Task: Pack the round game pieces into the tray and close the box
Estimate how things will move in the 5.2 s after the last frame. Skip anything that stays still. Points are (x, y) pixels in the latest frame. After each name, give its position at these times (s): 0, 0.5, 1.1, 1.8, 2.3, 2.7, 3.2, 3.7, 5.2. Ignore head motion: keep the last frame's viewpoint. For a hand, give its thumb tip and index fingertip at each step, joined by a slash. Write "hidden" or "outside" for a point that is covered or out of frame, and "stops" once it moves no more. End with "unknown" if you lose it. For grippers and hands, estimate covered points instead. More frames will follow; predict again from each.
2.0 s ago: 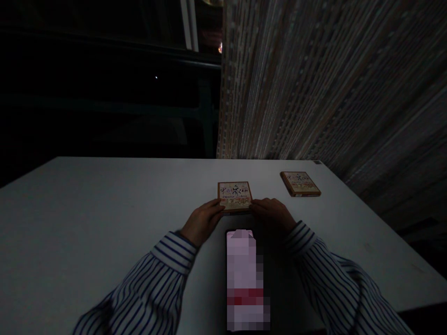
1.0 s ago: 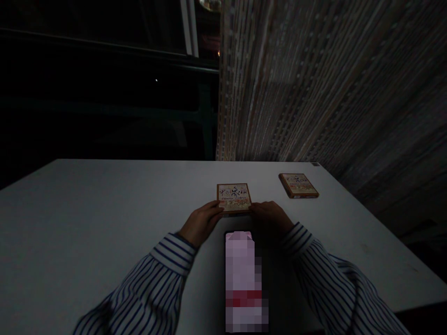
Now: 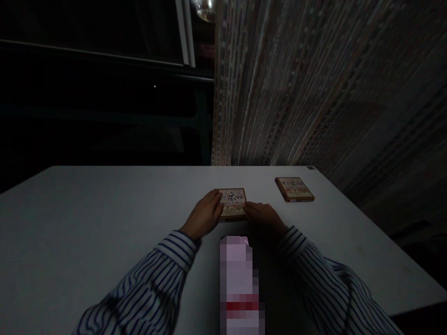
left hand: (223, 205)/(223, 194) (225, 205)/(224, 194) (225, 199)/(226, 189) (226, 199)/(226, 189) (232, 202)/(233, 192) (231, 202)/(231, 193) (218, 204)/(218, 197) (215, 205)/(216, 199) (218, 200)/(213, 195)
right hand: (246, 216)/(242, 208) (236, 202)/(232, 191) (230, 201)/(226, 190) (241, 202)/(242, 191) (241, 202)/(241, 190) (240, 203)/(238, 192) (240, 203)/(240, 191) (246, 204)/(243, 199) (247, 205)/(243, 202)

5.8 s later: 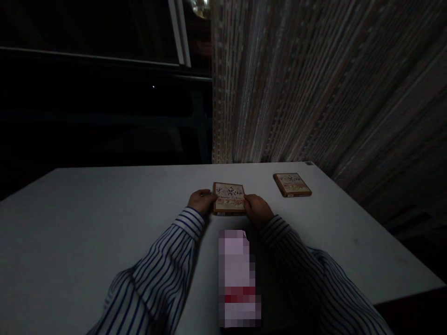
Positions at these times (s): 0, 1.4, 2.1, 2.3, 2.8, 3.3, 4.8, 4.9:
square tan Chinese chess box: (229, 198) (228, 195) (230, 198) (231, 199) (229, 205) (225, 203) (244, 196) (249, 196)
left hand: (218, 196)/(211, 192) (217, 195)/(220, 194) (222, 199)/(219, 196) (222, 203)/(218, 200) (215, 193)/(218, 195) (211, 191)/(213, 194) (228, 194)/(230, 191) (231, 193)/(233, 191)
right hand: (245, 201)/(243, 199) (242, 193)/(239, 193) (243, 189)/(237, 193) (242, 189)/(238, 193) (240, 192)/(234, 196) (241, 196)/(237, 198) (262, 190)/(258, 191) (266, 190)/(263, 191)

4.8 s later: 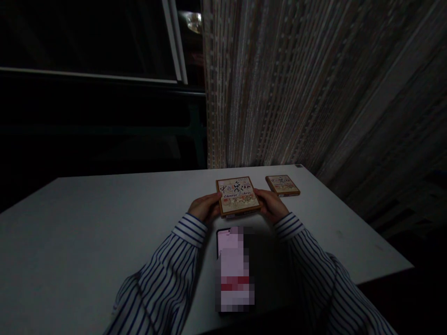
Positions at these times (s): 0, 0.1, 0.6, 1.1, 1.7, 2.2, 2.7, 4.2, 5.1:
square tan Chinese chess box: (237, 196) (241, 196) (260, 196) (277, 198) (293, 204) (300, 207) (304, 210) (300, 210) (299, 210)
left hand: (223, 195)/(225, 193) (226, 195)/(228, 193) (245, 195)/(247, 193) (264, 196)/(264, 194) (282, 201)/(278, 200) (291, 205)/(284, 204) (293, 208)/(285, 208) (305, 227)/(297, 210) (297, 230)/(291, 209)
right hand: (253, 191)/(250, 192) (257, 191)/(254, 192) (277, 193)/(277, 191) (294, 195)/(294, 194) (311, 200)/(309, 199) (317, 206)/(315, 203) (319, 208)/(318, 206) (313, 208)/(312, 207) (315, 227)/(311, 209)

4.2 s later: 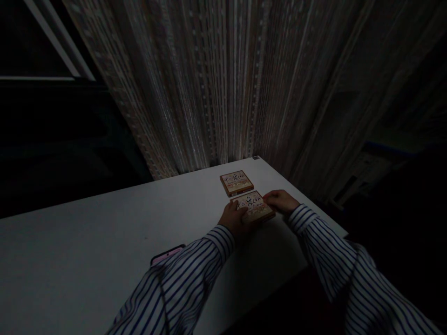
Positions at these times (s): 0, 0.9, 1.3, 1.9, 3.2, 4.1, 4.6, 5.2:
square tan Chinese chess box: (251, 207) (251, 208) (250, 207) (248, 204) (247, 204) (244, 203) stops
left hand: (255, 226)/(248, 209) (250, 231)/(244, 209) (251, 225)/(244, 207) (250, 223)/(242, 204) (250, 223)/(241, 203) (246, 218)/(242, 199) stops
right hand: (264, 202)/(263, 201) (266, 222)/(261, 204) (263, 221)/(259, 203) (262, 218)/(257, 201) (261, 215)/(259, 200) (251, 202)/(248, 191) (250, 203)/(244, 192) (252, 202)/(248, 190)

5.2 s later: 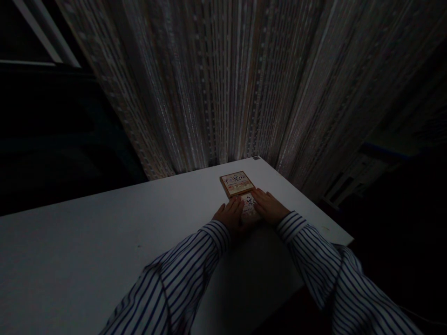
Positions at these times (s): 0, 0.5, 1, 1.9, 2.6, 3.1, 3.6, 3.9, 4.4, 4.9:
left hand: (251, 224)/(244, 202) (252, 224)/(245, 203) (250, 222)/(246, 203) (250, 221)/(246, 203) (242, 202)/(236, 188) (236, 188)/(231, 177) (234, 190)/(230, 180) (237, 194)/(234, 181) (247, 227)/(244, 205) (247, 227)/(244, 205)
right hand: (255, 205)/(251, 192) (256, 210)/(253, 197) (257, 210)/(253, 197) (254, 207)/(249, 194) (246, 194)/(244, 183) (240, 180)/(238, 170) (236, 183)/(234, 174) (241, 183)/(238, 173) (257, 211)/(251, 197) (257, 210)/(252, 197)

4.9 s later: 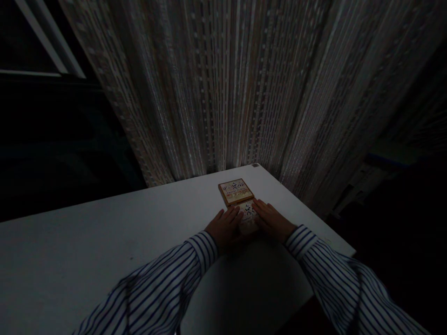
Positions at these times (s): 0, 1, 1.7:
left hand: (245, 238)/(243, 214) (243, 233)/(244, 220) (242, 236)/(243, 224)
right hand: (256, 220)/(251, 205) (262, 227)/(257, 211) (262, 230)/(258, 212)

